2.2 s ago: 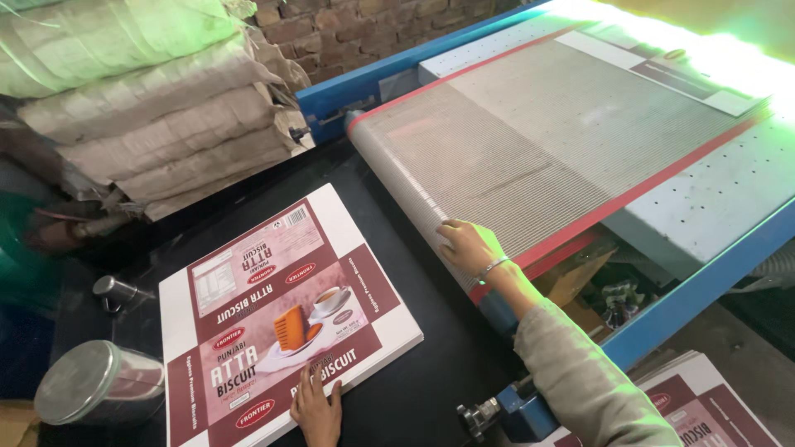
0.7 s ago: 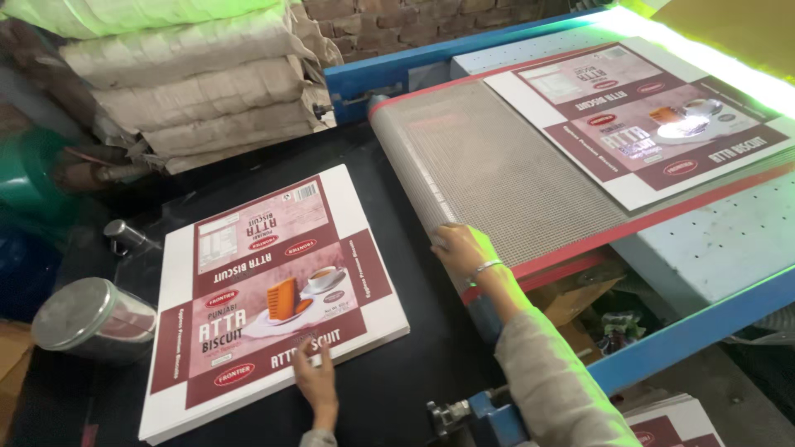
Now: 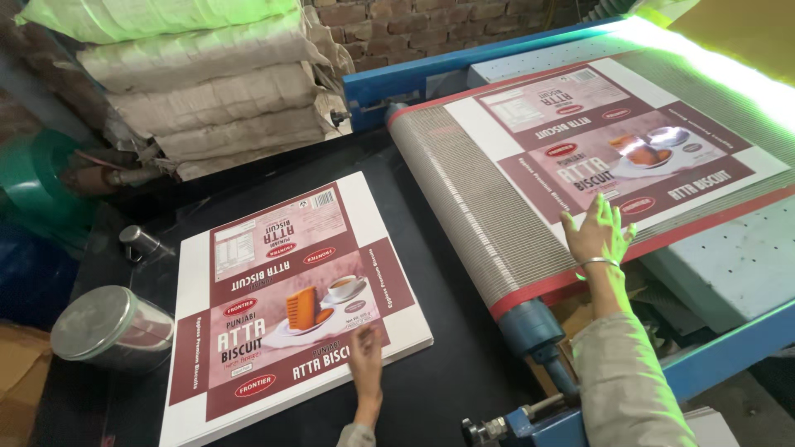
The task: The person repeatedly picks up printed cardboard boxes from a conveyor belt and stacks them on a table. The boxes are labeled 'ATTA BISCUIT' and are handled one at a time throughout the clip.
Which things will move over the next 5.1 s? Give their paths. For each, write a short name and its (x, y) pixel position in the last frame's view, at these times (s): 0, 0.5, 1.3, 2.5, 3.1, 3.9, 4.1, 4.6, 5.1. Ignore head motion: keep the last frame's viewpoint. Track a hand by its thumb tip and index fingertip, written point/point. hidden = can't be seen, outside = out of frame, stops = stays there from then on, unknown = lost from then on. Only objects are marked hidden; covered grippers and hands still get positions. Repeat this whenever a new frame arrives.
printed Atta Biscuit box sheet: (605, 147) (504, 177) (262, 292) (279, 305) (289, 301) stops
printed Atta Biscuit box sheet: hidden hidden hidden (551, 115) (551, 115) (551, 115) (551, 115) (548, 173) (406, 216)
left hand: (378, 332)/(373, 326) (415, 267)/(423, 262) (168, 407)/(146, 396) outside/(162, 417) (249, 410)/(220, 370) (374, 368)/(354, 344) (378, 369)/(353, 343) (392, 327)/(384, 317) (275, 314)/(278, 305)
right hand: (558, 215)/(599, 193) (422, 316)/(427, 254) (398, 325)/(377, 309) (417, 363)/(405, 324) (483, 259)/(487, 235) (508, 241)/(514, 217) (519, 238)/(529, 213) (470, 261)/(499, 237) (452, 287)/(433, 254)

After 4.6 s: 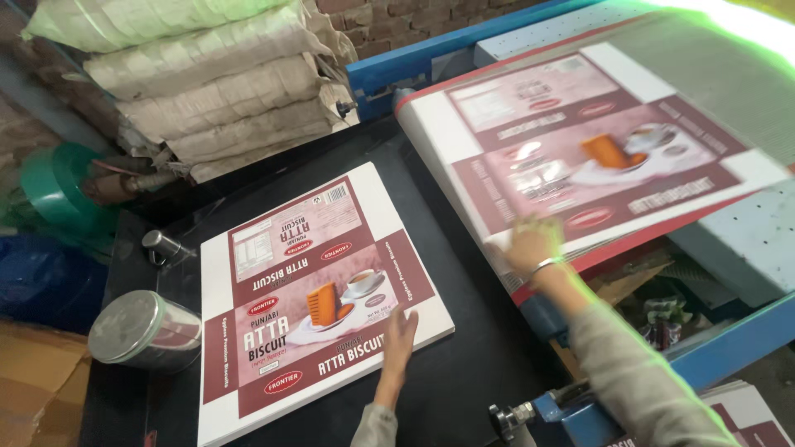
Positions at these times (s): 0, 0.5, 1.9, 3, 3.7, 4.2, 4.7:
printed Atta Biscuit box sheet: (578, 143) (422, 200) (301, 292) (310, 292) (310, 292) (310, 292) hidden
printed Atta Biscuit box sheet: hidden hidden (636, 55) (636, 55) (567, 148) (444, 183) (310, 289)
left hand: (413, 314)/(404, 304) (295, 307)/(297, 298) (233, 446)/(200, 396) (334, 380)/(312, 337) (433, 263)/(444, 266) (324, 289)/(327, 281) (207, 409)/(192, 403)
right hand: (490, 243)/(519, 216) (473, 271)/(451, 237) (431, 329)/(440, 295) (573, 204)/(609, 171) (458, 311)/(456, 246) (510, 258)/(501, 221) (424, 341)/(402, 323)

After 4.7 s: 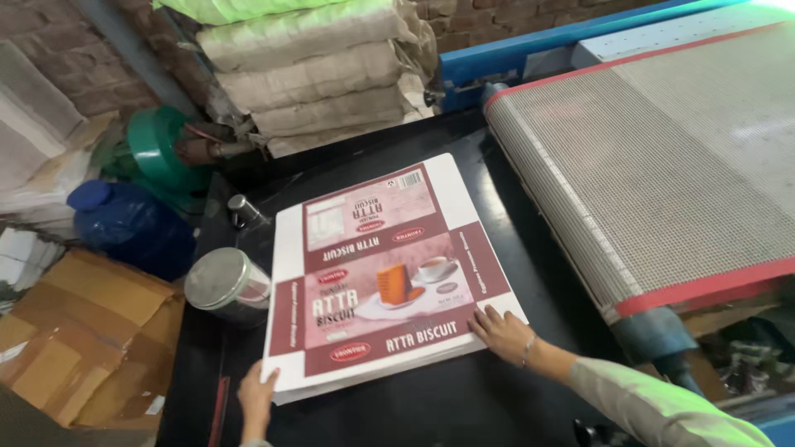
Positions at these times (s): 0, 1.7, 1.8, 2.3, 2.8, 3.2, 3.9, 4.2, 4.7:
printed Atta Biscuit box sheet: hidden hidden hidden hidden outside outside outside outside (787, 135)
right hand: (493, 334)/(471, 313) (433, 169)/(444, 166) (431, 169)/(444, 164) (436, 175)/(451, 154) (466, 200)/(455, 165) (606, 225)/(605, 193) (661, 216)/(666, 187) (671, 214)/(680, 183) (679, 210)/(689, 179)

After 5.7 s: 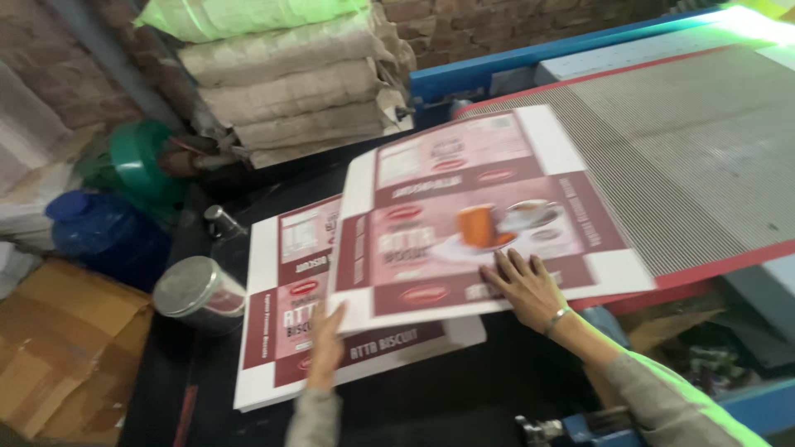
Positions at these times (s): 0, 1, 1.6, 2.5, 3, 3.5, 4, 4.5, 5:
printed Atta Biscuit box sheet: (470, 217) (345, 289) (352, 284) (352, 284) (352, 284) (352, 284) (352, 284) hidden hidden
printed Atta Biscuit box sheet: hidden (704, 132) (704, 132) (704, 132) (652, 165) (596, 180) (411, 227) (342, 282) (346, 280)
left hand: (342, 319)/(344, 301) (261, 419)/(238, 379) (319, 403)/(281, 362) (412, 368)/(390, 351) (415, 366)/(394, 350) (477, 298)/(486, 299) (303, 331)/(307, 316) (260, 383)/(234, 374) (262, 408)/(243, 372)
right hand: (510, 299)/(483, 262) (468, 332)/(460, 293) (506, 272)/(502, 230) (556, 241)/(558, 209) (574, 234)/(580, 204) (558, 254)/(593, 233) (492, 289)/(473, 264) (473, 344)/(443, 316) (473, 331)/(458, 291)

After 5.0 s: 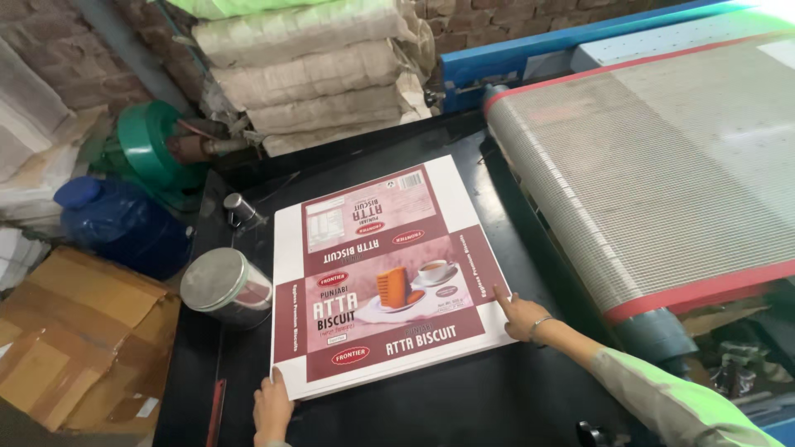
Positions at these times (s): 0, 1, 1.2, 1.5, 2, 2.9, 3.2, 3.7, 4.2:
printed Atta Biscuit box sheet: (780, 52) (780, 52) (780, 52) (780, 52) (786, 139) (647, 175) (526, 195) (390, 266) (387, 270)
left hand: (294, 396)/(275, 360) (457, 368)/(437, 345) (446, 365)/(424, 345) (452, 365)/(432, 345) (480, 344)/(459, 324) (515, 255)/(517, 252) (390, 272)/(379, 265) (285, 359)/(266, 349) (292, 408)/(278, 354)
right hand: (514, 326)/(497, 283) (634, 237)/(638, 204) (638, 232)/(643, 200) (644, 228)/(650, 197) (699, 213)/(732, 192) (555, 291)/(567, 235) (587, 266)/(563, 229) (517, 337)/(481, 312) (511, 322)/(503, 278)

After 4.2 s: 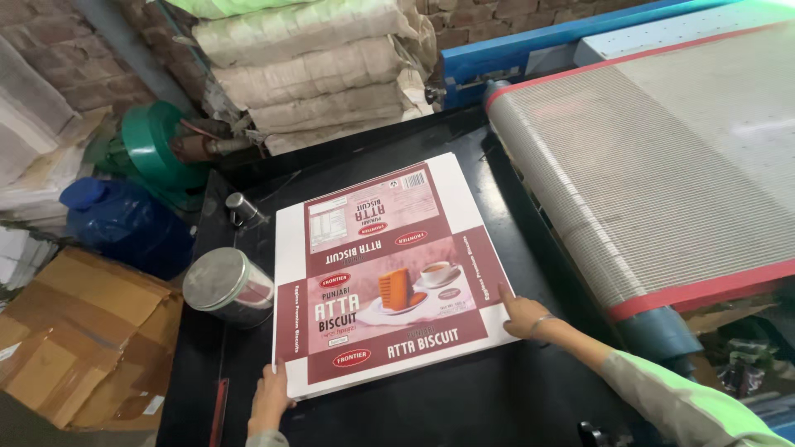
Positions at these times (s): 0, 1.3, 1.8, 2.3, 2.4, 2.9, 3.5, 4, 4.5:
printed Atta Biscuit box sheet: hidden outside outside outside outside outside outside (499, 212) (397, 279)
right hand: (510, 322)/(502, 278) (595, 244)/(604, 200) (607, 240)/(618, 198) (621, 237)/(634, 195) (631, 233)/(646, 193) (728, 214)/(764, 184) (559, 291)/(578, 242) (556, 279)/(542, 251) (514, 352)/(475, 318)

